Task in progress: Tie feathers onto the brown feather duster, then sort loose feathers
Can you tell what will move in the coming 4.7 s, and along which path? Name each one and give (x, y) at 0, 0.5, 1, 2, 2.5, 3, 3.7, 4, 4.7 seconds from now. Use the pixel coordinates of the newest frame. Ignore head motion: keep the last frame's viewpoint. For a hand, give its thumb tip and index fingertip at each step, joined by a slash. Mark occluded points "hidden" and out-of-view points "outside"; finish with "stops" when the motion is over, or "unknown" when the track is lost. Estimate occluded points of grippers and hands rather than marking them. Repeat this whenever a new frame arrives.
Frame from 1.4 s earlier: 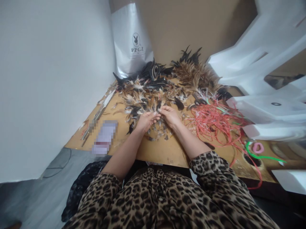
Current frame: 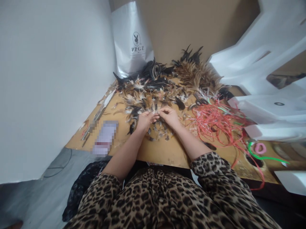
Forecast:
right hand: (158, 112)/(158, 113) (157, 111)/(158, 113) (158, 111)/(160, 112) (157, 112)/(160, 112) (159, 112)/(158, 112) (159, 112)/(159, 112) (163, 107)/(164, 109) (160, 110)/(162, 111) (157, 111)/(159, 112)

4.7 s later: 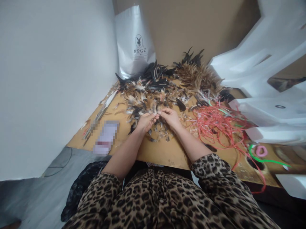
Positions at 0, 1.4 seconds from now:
left hand: (157, 113)/(158, 114) (163, 119)/(162, 121)

